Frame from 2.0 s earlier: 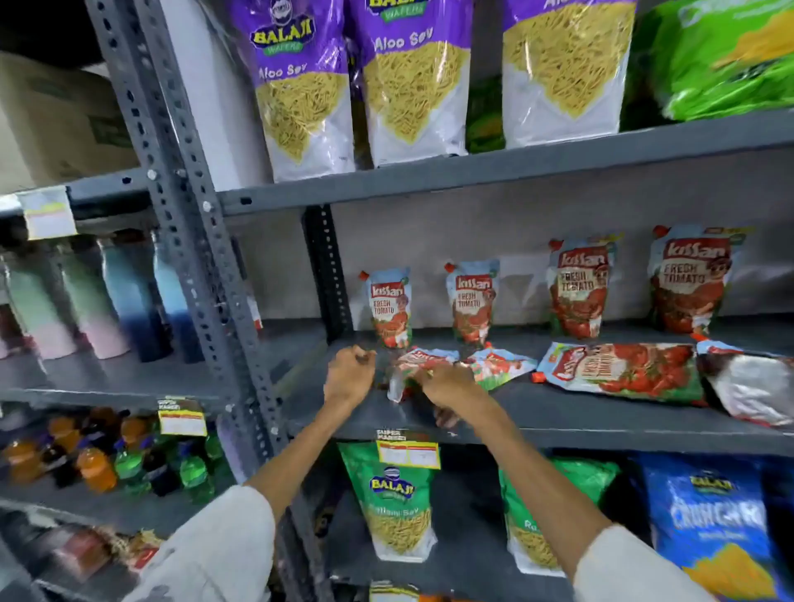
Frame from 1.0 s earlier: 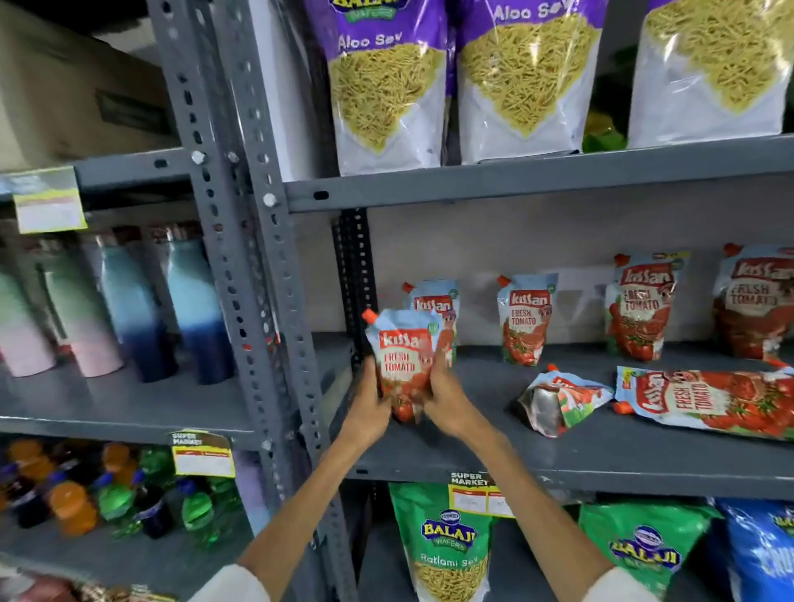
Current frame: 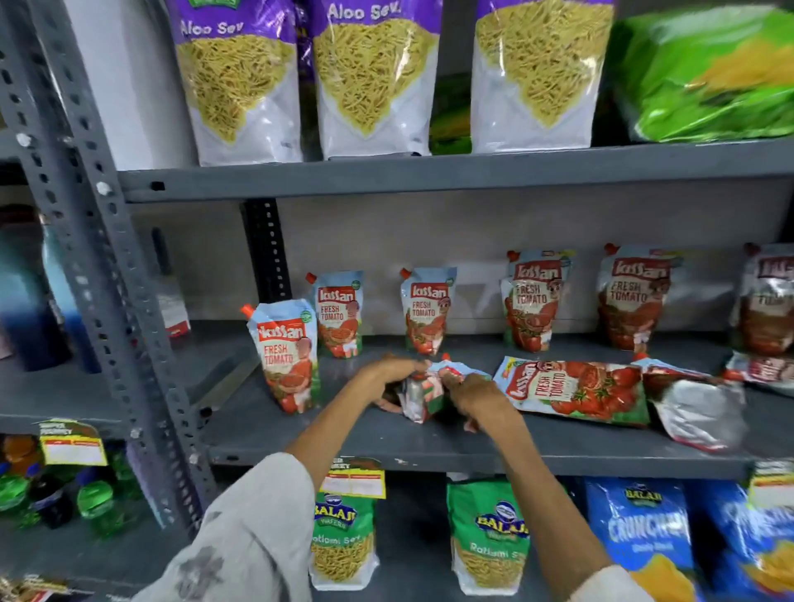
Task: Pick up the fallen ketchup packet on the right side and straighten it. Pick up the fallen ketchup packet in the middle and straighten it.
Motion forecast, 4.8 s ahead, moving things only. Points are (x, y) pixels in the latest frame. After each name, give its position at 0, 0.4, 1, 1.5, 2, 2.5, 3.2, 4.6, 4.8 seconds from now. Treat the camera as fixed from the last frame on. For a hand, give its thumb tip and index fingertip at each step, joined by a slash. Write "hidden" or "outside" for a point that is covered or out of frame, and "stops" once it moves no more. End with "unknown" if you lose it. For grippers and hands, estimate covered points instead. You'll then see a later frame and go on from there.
small Kissan ketchup pouch: (437, 389) (433, 370) (395, 350) stops
large Kissan ketchup pouch: (573, 390) (573, 390) (573, 390) (573, 390) (567, 388) (529, 333) (524, 338) stops
large Kissan ketchup pouch: (692, 405) (692, 405) (692, 405) (692, 405) (692, 405) (692, 405) (692, 405) (668, 337) (681, 335)
left hand: (433, 366)/(416, 381) (434, 380)/(420, 374) (391, 379)/(369, 351) (515, 386)/(509, 399) (588, 380)/(585, 393) (519, 350)/(503, 319) (632, 338)/(626, 335) (686, 364)/(636, 325) (695, 351)/(658, 343)
right hand: (451, 378)/(450, 386) (436, 378)/(434, 376) (404, 376)/(413, 343) (535, 340)/(530, 339) (564, 369)/(574, 371) (548, 339)/(555, 320) (713, 337)/(734, 373) (691, 351)/(685, 320) (706, 348)/(691, 328)

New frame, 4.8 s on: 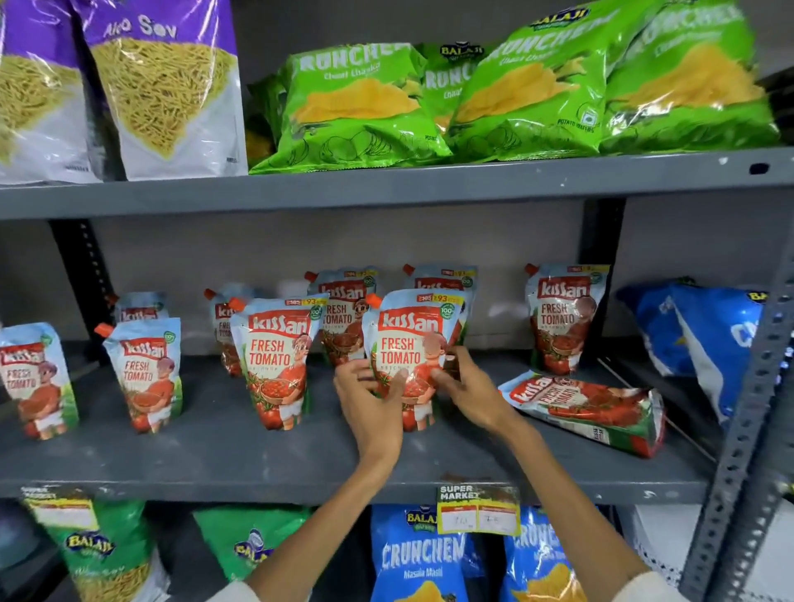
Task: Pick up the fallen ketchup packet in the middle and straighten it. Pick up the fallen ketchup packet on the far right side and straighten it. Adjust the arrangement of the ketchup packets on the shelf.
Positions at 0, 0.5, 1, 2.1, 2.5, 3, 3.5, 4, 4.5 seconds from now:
large Kissan ketchup pouch: (413, 356) (409, 357) (409, 357) (409, 357) (409, 357) (409, 357) (409, 357) (410, 357) (457, 356)
large Kissan ketchup pouch: (588, 411) (572, 410) (539, 353) (568, 354) (580, 351) (592, 348) stops
left hand: (407, 373)/(371, 365) (534, 370)/(564, 400) (536, 365)/(518, 341) (582, 407)/(552, 361) (590, 405)/(566, 362) (578, 390)/(539, 347) (403, 384)/(379, 369) (398, 406)/(384, 368) (450, 403)/(434, 370)
right hand: (431, 369)/(435, 349) (563, 387)/(576, 380) (581, 329)/(576, 314) (576, 388)/(590, 360) (587, 384)/(602, 360) (593, 377)/(646, 344) (423, 382)/(454, 347) (397, 400)/(421, 357) (451, 396)/(470, 359)

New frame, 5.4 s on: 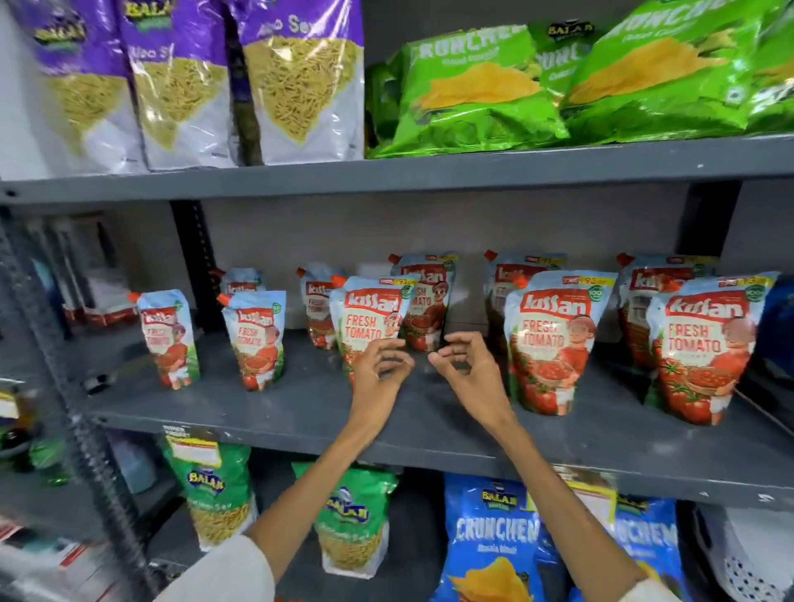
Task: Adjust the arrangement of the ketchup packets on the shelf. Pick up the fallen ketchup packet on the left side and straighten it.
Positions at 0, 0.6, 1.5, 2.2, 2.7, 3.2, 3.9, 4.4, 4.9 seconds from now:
small Kissan ketchup pouch: (256, 338) (256, 338) (256, 338) (256, 338) (261, 338) (296, 340) stops
large Kissan ketchup pouch: (370, 325) (373, 336) (423, 337) stops
left hand: (409, 368)/(405, 349) (353, 376)/(347, 353) (403, 377)/(397, 357) (278, 362)/(272, 351) (244, 368)/(247, 347) (279, 368)/(280, 352) (258, 376)/(257, 355) (147, 365)/(136, 350) (168, 366)/(177, 351)
right hand: (431, 356)/(446, 341) (361, 382)/(388, 342) (419, 385)/(438, 350) (297, 368)/(310, 354) (243, 371)/(273, 335) (287, 374)/(309, 348) (262, 393)/(283, 407) (178, 381)/(198, 365) (166, 374)/(191, 353)

